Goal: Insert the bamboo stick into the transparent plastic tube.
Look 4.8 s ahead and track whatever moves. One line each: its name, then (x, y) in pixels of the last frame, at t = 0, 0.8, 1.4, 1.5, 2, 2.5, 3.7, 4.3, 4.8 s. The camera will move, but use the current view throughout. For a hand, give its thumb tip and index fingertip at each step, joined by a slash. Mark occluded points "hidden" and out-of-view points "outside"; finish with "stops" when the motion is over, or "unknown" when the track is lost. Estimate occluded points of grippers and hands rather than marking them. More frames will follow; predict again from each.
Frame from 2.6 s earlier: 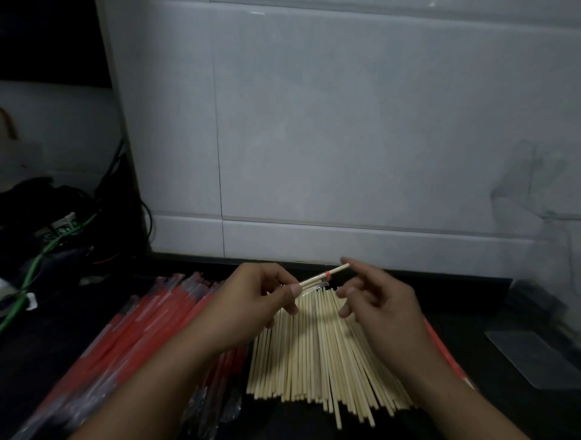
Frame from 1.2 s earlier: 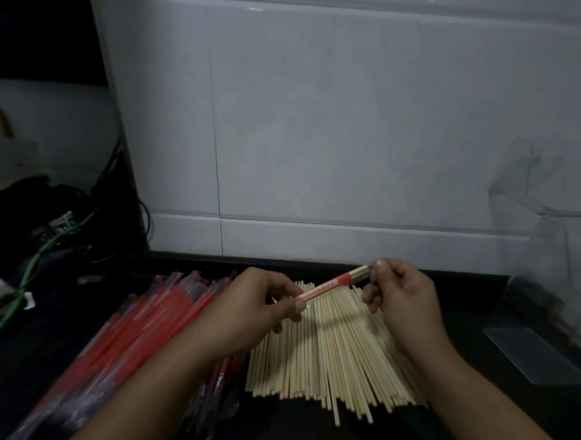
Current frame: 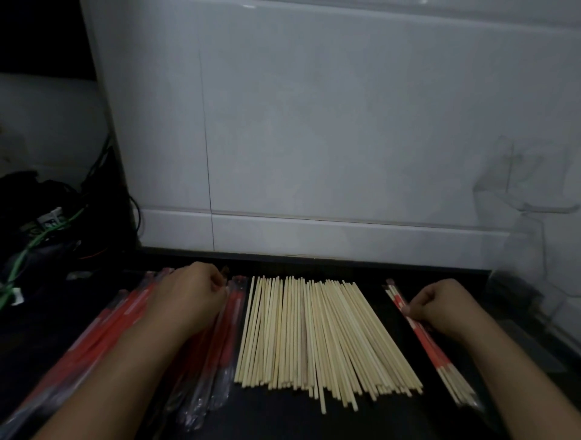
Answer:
red and clear plastic sleeve: hidden (216, 276) (271, 264) (281, 263) (282, 275) (288, 275) (293, 277) stops
bamboo stick: hidden hidden (336, 280) (352, 270) (392, 253) (386, 254) (392, 254) (387, 255) (374, 258)
left hand: (227, 282)/(224, 281) (216, 273)/(207, 282) (260, 262)/(265, 272) (273, 260)/(268, 276) (274, 270)/(286, 271) (282, 276)/(290, 277) stops
right hand: (404, 317)/(412, 321) (315, 322)/(314, 293) (341, 289)/(328, 269) (343, 270)/(341, 258) (396, 245)/(378, 248) (393, 246)/(375, 246) (396, 247)/(378, 247) (390, 248)/(374, 248) (381, 251)/(362, 252)

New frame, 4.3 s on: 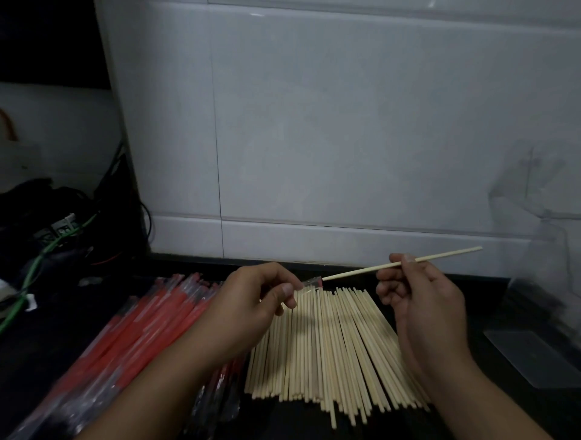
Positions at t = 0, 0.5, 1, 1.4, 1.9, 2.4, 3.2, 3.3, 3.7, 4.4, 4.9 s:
red and clear plastic sleeve: (304, 286) (305, 287) (304, 289) (255, 353) (298, 307) (290, 284) (284, 292) (286, 295) (283, 306) (273, 311) (274, 320)
bamboo stick: (401, 263) (388, 267) (341, 278) (322, 290) (347, 224) (295, 267) (286, 285) (287, 287) (284, 296) (274, 303) (277, 311)
bamboo stick: hidden hidden hidden hidden hidden hidden hidden hidden (355, 328) (345, 307) (407, 90)
left hand: (289, 285)/(302, 290) (293, 285)/(305, 288) (298, 286)/(304, 291) (306, 294)/(307, 299) (326, 239)/(330, 246) (301, 206)/(310, 211) (282, 226)/(288, 228) (283, 226)/(289, 228) (280, 233)/(290, 234) (270, 236)/(278, 237) (285, 243)/(294, 243)
right hand: (405, 256)/(388, 256) (395, 259)/(376, 260) (356, 276)/(360, 250) (368, 273)/(389, 228) (379, 173)/(389, 120) (351, 186)/(326, 148) (321, 414)/(320, 368) (337, 399)/(328, 372) (360, 331)/(346, 289) (358, 274)/(350, 271) outside

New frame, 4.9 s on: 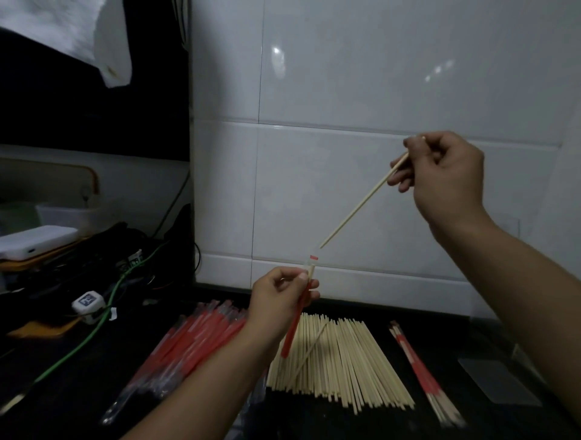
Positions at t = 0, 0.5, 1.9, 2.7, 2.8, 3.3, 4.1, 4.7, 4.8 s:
red and clear plastic sleeve: (294, 325) (290, 326) (305, 315) (313, 308) (313, 309) (384, 289) (426, 369) (439, 364) (428, 367)
bamboo stick: (370, 194) (360, 205) (308, 309) hidden hidden hidden hidden hidden hidden
left hand: (302, 275)/(308, 276) (303, 279)/(306, 279) (304, 266)/(308, 265) (315, 285)/(317, 279) (316, 284)/(318, 278) (306, 312)/(307, 312) (306, 353)/(299, 351) (303, 350)/(297, 351) (303, 347)/(297, 349)
right hand: (414, 137)/(408, 145) (400, 149)/(392, 155) (310, 243)/(308, 234) (327, 236)/(325, 240) (326, 234)/(325, 236) (395, 293)/(390, 284) (436, 398)/(431, 390) (414, 301)/(420, 319) (403, 315)/(409, 332)

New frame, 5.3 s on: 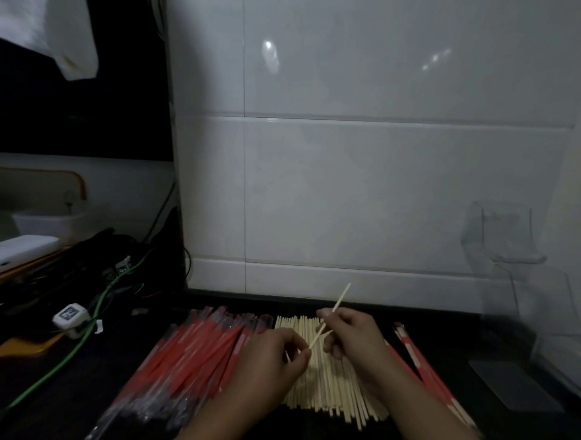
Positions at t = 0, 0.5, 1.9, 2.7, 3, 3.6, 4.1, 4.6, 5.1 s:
bamboo stick: (326, 322) (354, 314) (366, 167) (324, 214) (307, 242) (274, 292) (277, 296) (272, 300) (275, 304)
red and clear plastic sleeve: hidden hidden (299, 244) (305, 251) (302, 254) (274, 310) (276, 310) (275, 312) (272, 323)
bamboo stick: hidden hidden hidden hidden hidden hidden hidden (367, 228) (369, 187)
left hand: (310, 349)/(307, 357) (239, 336)/(230, 339) (295, 251)/(304, 250) (300, 256)/(312, 256) (298, 258)/(311, 258) (287, 255)/(297, 252) (286, 258)/(296, 255) (285, 261)/(293, 258) (292, 270)/(302, 265)
right hand: (324, 311)/(317, 324) (360, 300)/(353, 311) (374, 153)/(365, 159) (330, 200)/(354, 170) (350, 203)/(335, 178) (321, 364)/(325, 330) (338, 377)/(329, 357) (380, 223)/(372, 219) (429, 133)/(407, 150)

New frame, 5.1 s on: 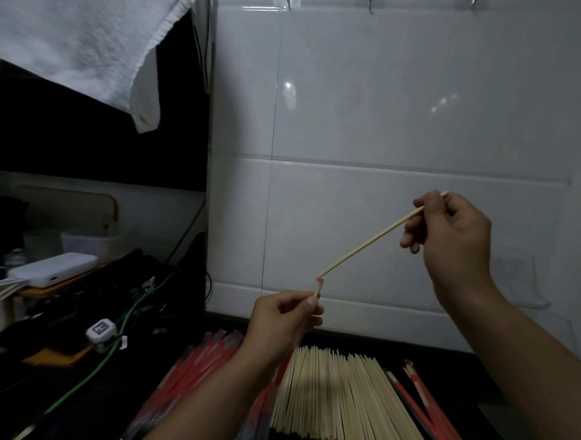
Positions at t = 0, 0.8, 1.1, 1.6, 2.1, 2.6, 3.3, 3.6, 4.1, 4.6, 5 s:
bamboo stick: (301, 331) (318, 298) (318, 300) (319, 301) (321, 304) hidden hidden hidden hidden hidden hidden
red and clear plastic sleeve: (292, 349) (316, 300) (317, 300) (318, 301) (321, 303) (324, 305) (303, 360) (327, 344) (342, 343) (331, 345) (344, 345)
bamboo stick: (383, 233) (385, 241) (386, 242) (389, 242) (378, 249) (330, 293) (306, 350) hidden hidden hidden hidden
left hand: (311, 301)/(320, 297) (313, 306)/(322, 300) (314, 306)/(323, 301) (313, 307)/(322, 302) (317, 309)/(325, 305) (321, 310)/(330, 307) (327, 306)/(336, 303) (332, 323)/(339, 318) (337, 333)/(335, 315) (336, 338)/(341, 333) (347, 338)/(354, 333)
right hand: (435, 192)/(416, 206) (435, 199)/(416, 212) (435, 198)/(417, 213) (437, 200)/(420, 214) (419, 205)/(405, 220) (355, 259)/(359, 234) (334, 281)/(332, 289) (347, 269)/(344, 279) (353, 267)/(349, 278) (351, 277)/(348, 284) (359, 297)/(354, 291)

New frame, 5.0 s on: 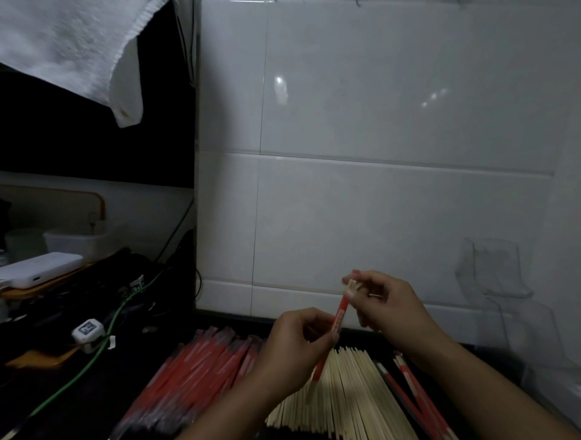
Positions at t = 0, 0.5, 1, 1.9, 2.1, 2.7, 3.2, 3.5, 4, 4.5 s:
red and clear plastic sleeve: (331, 337) (432, 364) (432, 407) (412, 379) (412, 379) hidden hidden hidden hidden hidden
red and clear plastic sleeve: hidden hidden hidden (283, 318) (290, 310) (301, 332) (295, 327) (293, 318) (294, 315) (293, 312)
bamboo stick: hidden hidden hidden hidden hidden (371, 319) (380, 317) (365, 286) (364, 280) (358, 269)
left hand: (336, 331)/(342, 326) (267, 349)/(275, 346) (250, 367)/(239, 373) (280, 321)/(289, 313) (293, 311)/(300, 315) (300, 327)/(299, 336) (303, 329)/(298, 335) (291, 319)/(300, 320) stops
right hand: (347, 290)/(341, 284) (459, 323)/(455, 324) (405, 360)/(411, 371) (331, 382)/(324, 362) (330, 383)/(321, 366) (375, 314)/(363, 315) (392, 310)/(376, 311) (378, 274)/(363, 281) (378, 268)/(362, 274) (369, 256)/(354, 264)

